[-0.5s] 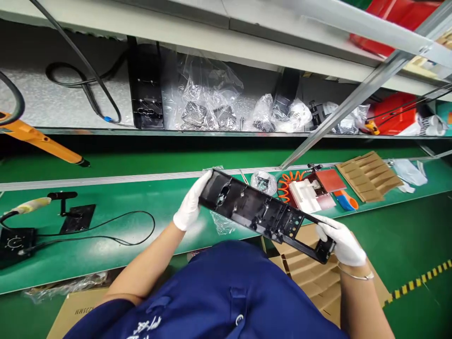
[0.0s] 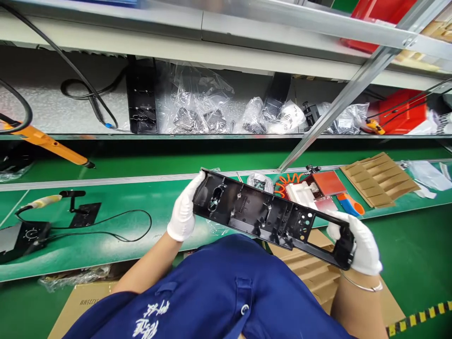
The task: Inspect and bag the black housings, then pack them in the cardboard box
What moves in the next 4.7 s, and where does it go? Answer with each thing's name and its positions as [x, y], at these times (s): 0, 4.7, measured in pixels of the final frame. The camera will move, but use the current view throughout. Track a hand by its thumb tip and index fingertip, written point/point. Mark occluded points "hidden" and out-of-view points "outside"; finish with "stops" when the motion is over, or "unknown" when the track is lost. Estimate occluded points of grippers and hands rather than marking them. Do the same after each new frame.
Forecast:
long black plastic housing: [270, 218] [212, 186]
left hand: [187, 193]/[204, 174] [182, 170]/[196, 162]

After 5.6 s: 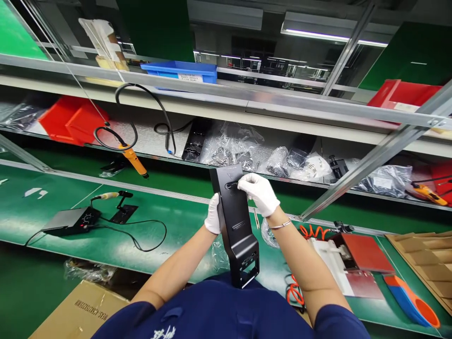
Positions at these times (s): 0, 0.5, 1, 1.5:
right hand: [238, 185]/[240, 187] [231, 184]/[235, 186] [232, 181]/[233, 171] [224, 178]/[226, 173]

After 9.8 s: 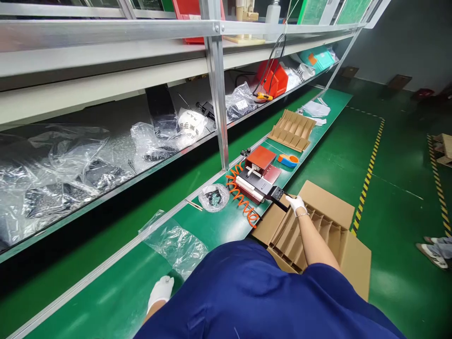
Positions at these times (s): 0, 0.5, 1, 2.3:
long black plastic housing: hidden [287, 201] [246, 195] [88, 194]

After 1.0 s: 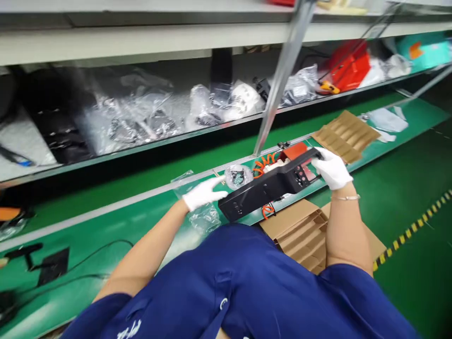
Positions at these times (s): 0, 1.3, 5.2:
long black plastic housing: [272, 186] [156, 134] [239, 181]
left hand: [227, 196]/[226, 184] [201, 185]/[157, 171] [168, 202]/[182, 214]
right hand: [312, 160]/[307, 150] [196, 173]/[198, 157] [278, 150]/[281, 152]

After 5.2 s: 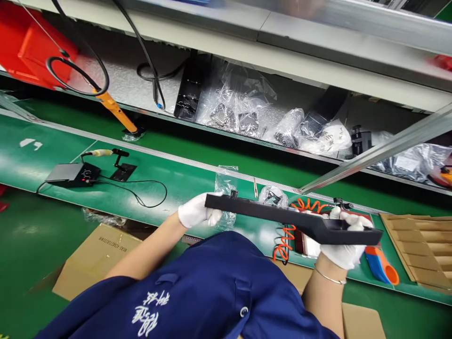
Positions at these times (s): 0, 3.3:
long black plastic housing: [291, 219] [256, 221]
left hand: [224, 194]/[224, 208] [207, 187]/[208, 185]

